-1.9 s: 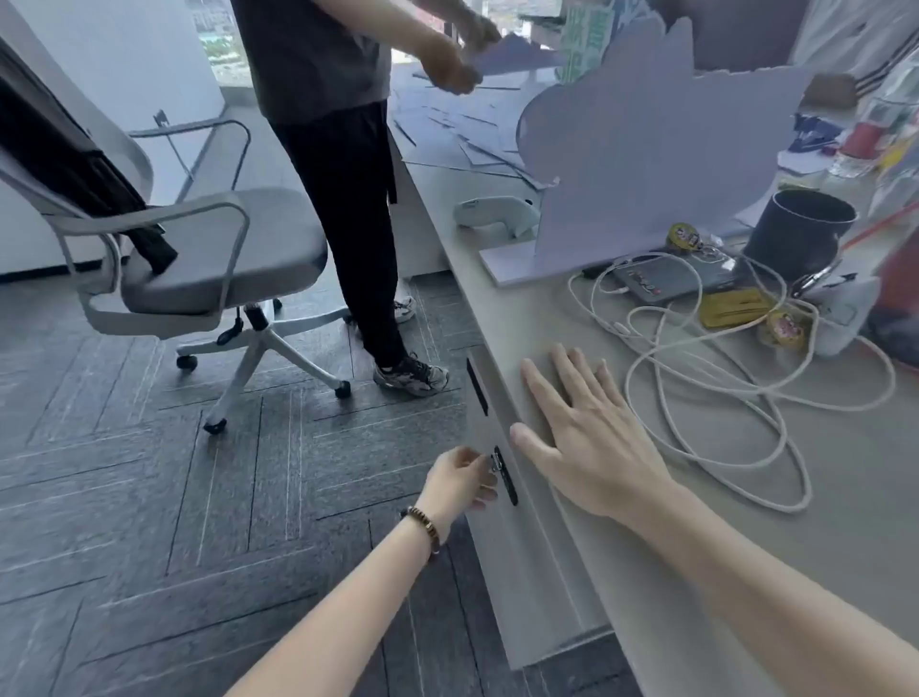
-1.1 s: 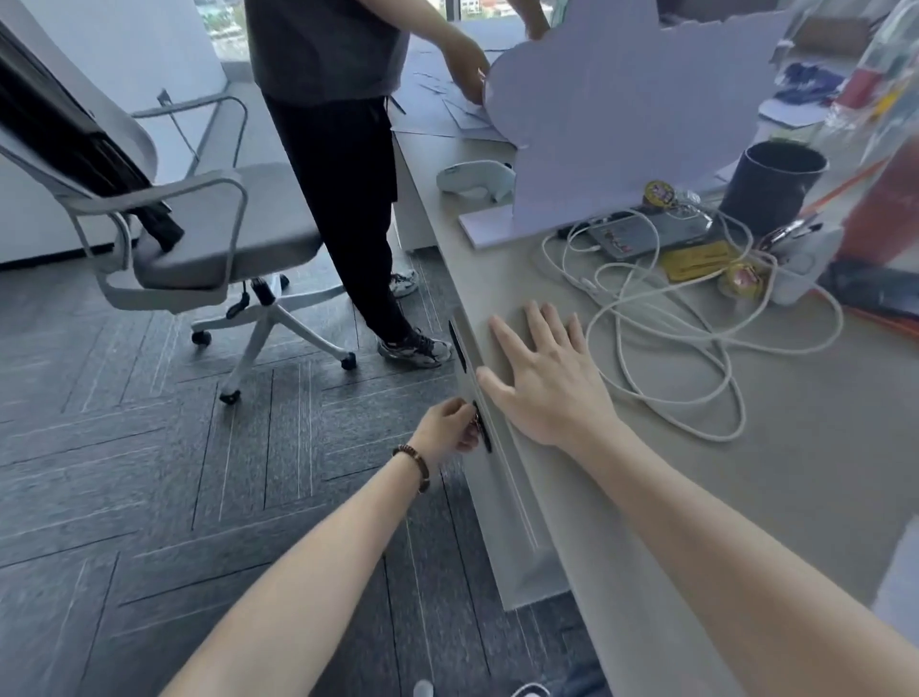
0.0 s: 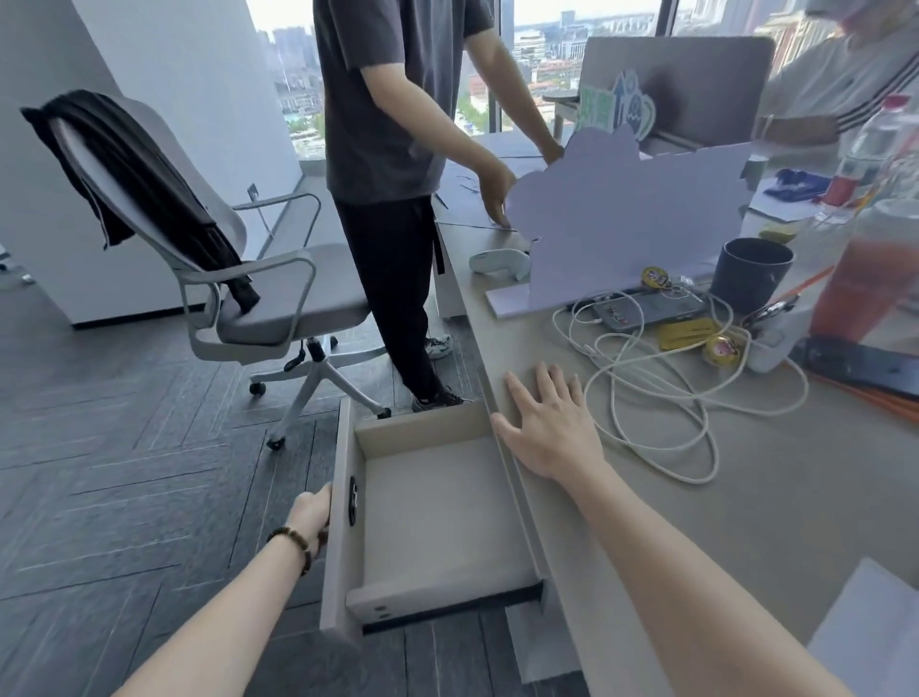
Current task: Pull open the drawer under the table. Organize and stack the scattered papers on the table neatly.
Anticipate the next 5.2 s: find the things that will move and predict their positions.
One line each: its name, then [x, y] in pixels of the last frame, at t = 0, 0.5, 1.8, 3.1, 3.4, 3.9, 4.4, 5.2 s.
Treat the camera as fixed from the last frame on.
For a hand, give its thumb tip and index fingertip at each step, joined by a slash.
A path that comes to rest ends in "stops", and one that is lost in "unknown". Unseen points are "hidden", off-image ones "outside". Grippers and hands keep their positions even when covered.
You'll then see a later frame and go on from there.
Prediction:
light grey desk drawer: [428, 514] [399, 518] [387, 528] hidden hidden hidden hidden hidden
left hand: [338, 487]/[342, 507] [273, 500]/[277, 527] [304, 407]/[315, 407] outside outside outside outside outside
right hand: [497, 411]/[509, 371] [497, 409]/[510, 370] [521, 396]/[536, 367] unknown

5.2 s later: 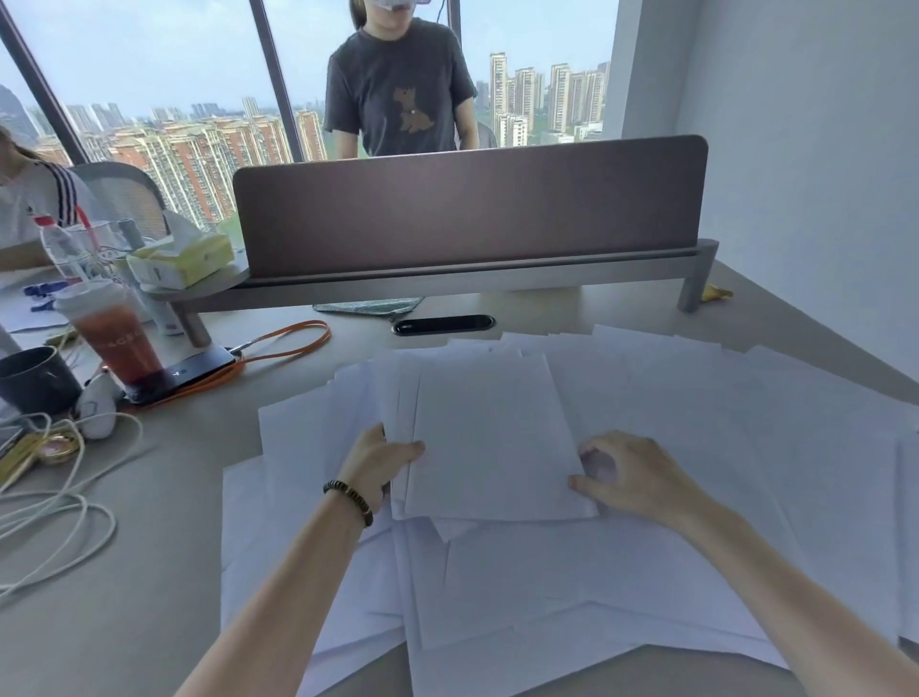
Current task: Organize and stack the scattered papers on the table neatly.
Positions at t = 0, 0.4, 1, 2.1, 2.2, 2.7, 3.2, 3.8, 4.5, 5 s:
stack of white paper sheets: [488, 438] [491, 437] [497, 468] [537, 468] [538, 471] [526, 463] [529, 457] [536, 457] [531, 456] [528, 461]
left hand: [425, 447]/[425, 434] [426, 446]/[426, 439] [442, 440]/[428, 431] [458, 440]/[431, 453] [455, 440]/[428, 453] [429, 440]/[398, 412] [434, 430]/[425, 451] [460, 456]/[456, 438] [464, 445]/[464, 440] [462, 435]/[471, 423]
right hand: [565, 484]/[581, 466] [584, 461]/[599, 425] [598, 469]/[581, 424] [582, 447]/[615, 417] [587, 448]/[616, 414] [597, 456]/[608, 425] [608, 441]/[615, 429] [587, 443]/[595, 437] [587, 439]/[592, 433] [583, 446]/[583, 425]

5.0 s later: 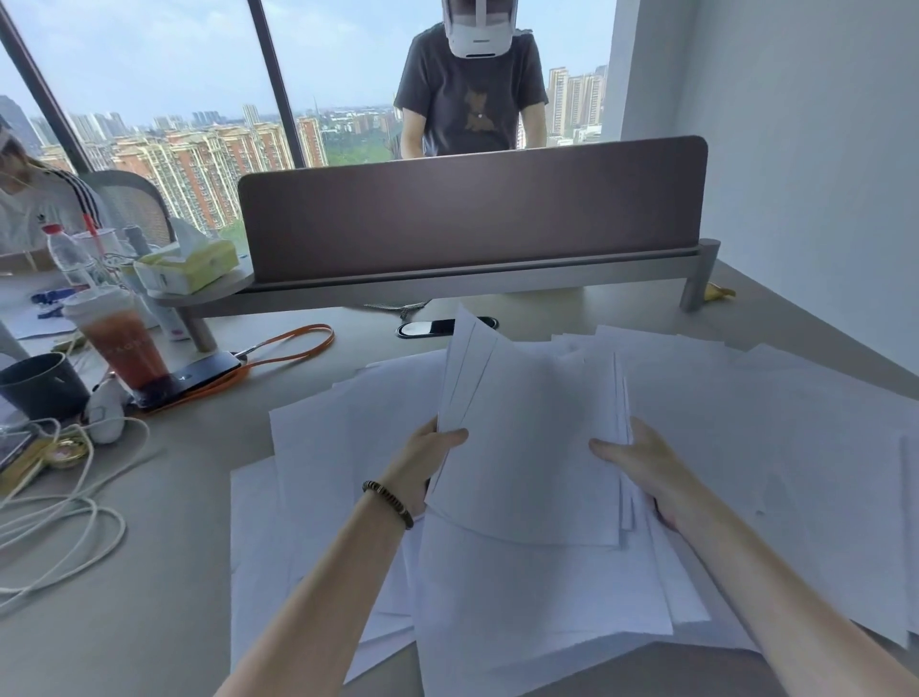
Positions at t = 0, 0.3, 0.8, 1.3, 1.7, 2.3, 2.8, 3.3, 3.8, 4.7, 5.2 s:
stack of white paper sheets: [534, 460] [539, 439] [539, 398] [535, 347] [532, 304] [526, 360] [541, 374] [534, 381] [534, 375] [525, 382] [520, 446]
left hand: [468, 436]/[476, 423] [481, 422]/[481, 423] [471, 400]/[478, 392] [450, 380]/[452, 353] [443, 362]/[444, 331] [466, 363]/[466, 341] [459, 365]/[463, 342] [466, 395]/[476, 375] [478, 386]/[482, 373] [483, 393]/[490, 397] [471, 434]/[478, 442]
right hand: [588, 445]/[587, 424] [595, 442]/[596, 399] [613, 402]/[612, 367] [603, 365]/[612, 324] [612, 345]/[616, 309] [607, 327]/[612, 310] [713, 270]/[650, 281] [696, 324]/[612, 324] [609, 356]/[609, 331] [582, 394]/[578, 387] [655, 446]/[684, 428]

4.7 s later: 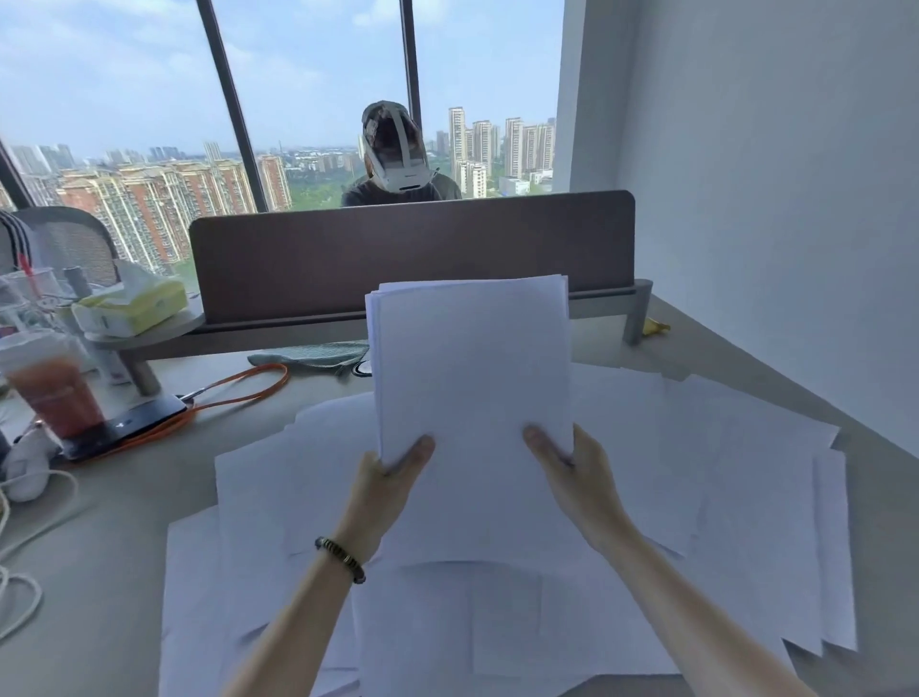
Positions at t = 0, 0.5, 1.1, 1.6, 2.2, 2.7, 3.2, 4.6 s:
stack of white paper sheets: [474, 420] [474, 482] [490, 484] [507, 503] [502, 512] [517, 511] [546, 514] [589, 526]
left hand: [433, 432]/[440, 436] [426, 472]/[433, 480] [448, 454]/[446, 470] [471, 465]/[461, 479] [461, 472]/[446, 497] [481, 464]/[456, 476] [498, 469]/[487, 492] [534, 482]/[509, 500]
right hand: [527, 429]/[524, 422] [600, 476]/[627, 457] [649, 504]/[692, 481] [657, 489]/[696, 478] [646, 491]/[676, 480] [646, 493]/[670, 472] [657, 485]/[684, 460] [629, 499]/[627, 474]

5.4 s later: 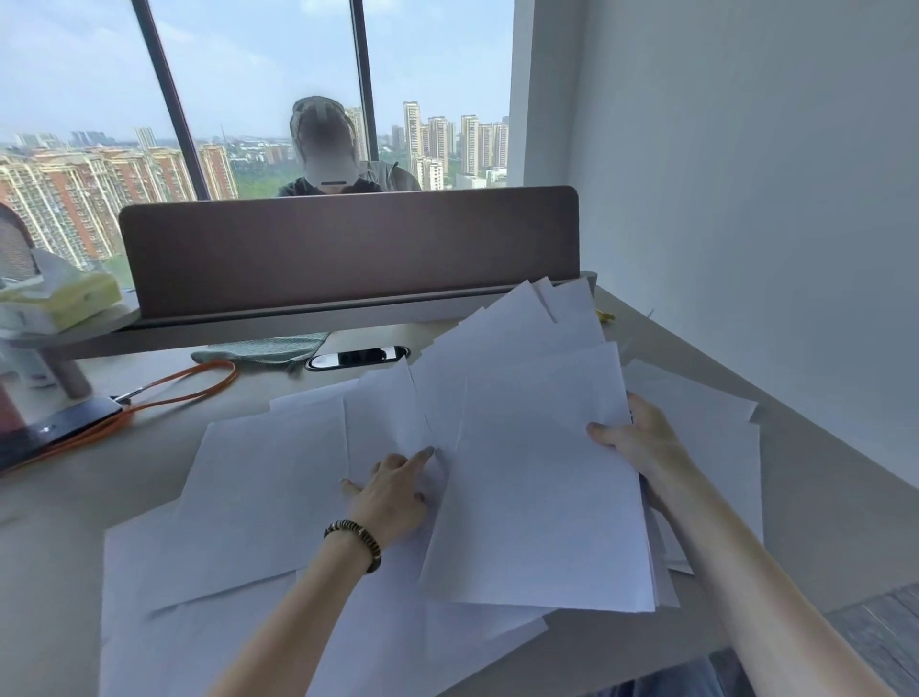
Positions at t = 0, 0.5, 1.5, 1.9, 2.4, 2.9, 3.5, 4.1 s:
stack of white paper sheets: [538, 467] [553, 516] [550, 455] [512, 422] [475, 328] [461, 388] stops
left hand: [412, 492]/[432, 448] [444, 497]/[433, 456] [418, 475]/[434, 489] [446, 413]/[436, 399] [394, 373]/[390, 359] [412, 390]/[409, 369] [414, 386]/[409, 367] [424, 413]/[410, 388]
right hand: [588, 431]/[585, 403] [600, 470]/[604, 461] [608, 424]/[612, 390] [571, 404]/[583, 363] [541, 360]/[554, 321] [538, 359]/[548, 330] [526, 351]/[537, 334] [514, 393]/[516, 371]

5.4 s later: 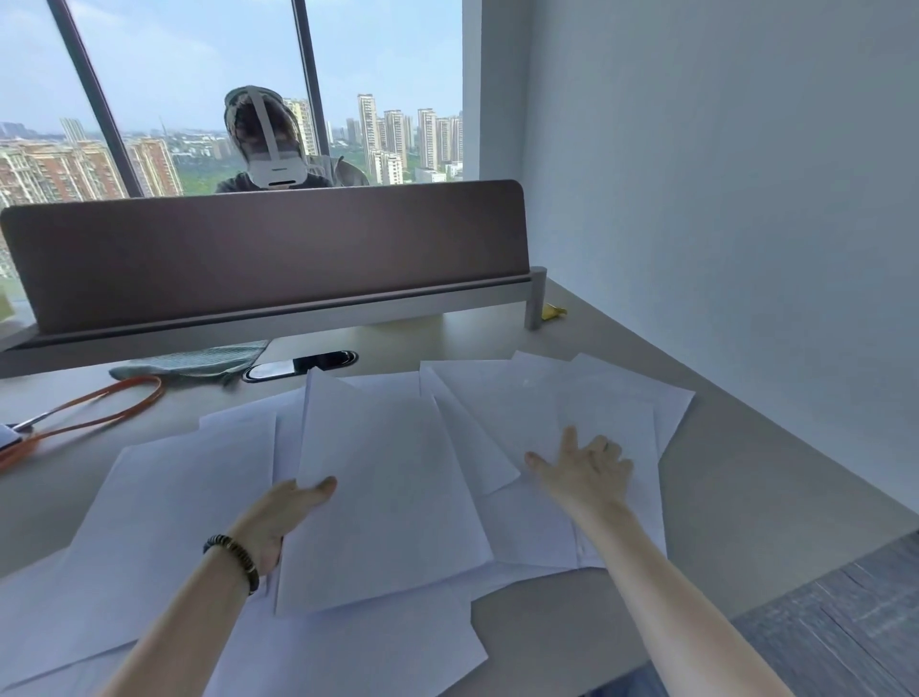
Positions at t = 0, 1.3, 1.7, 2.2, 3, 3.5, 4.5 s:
stack of white paper sheets: [381, 496] [385, 495] [389, 499] [381, 501] [396, 485] [377, 379] [377, 453]
small bunch of white paper sheets: [553, 453] [520, 460] [512, 447] [469, 374] hidden hidden hidden
left hand: [340, 476]/[336, 485] [343, 482]/[346, 491] [338, 470]/[343, 490] [336, 468]/[331, 480] [342, 495]/[344, 487] [323, 451]/[330, 428] [333, 440]/[339, 451]
right hand: [532, 450]/[572, 425] [552, 460]/[569, 441] [539, 432]/[541, 429] [507, 328]/[497, 324] [458, 448]/[476, 439] [460, 399]/[461, 369] [448, 416]/[444, 417]

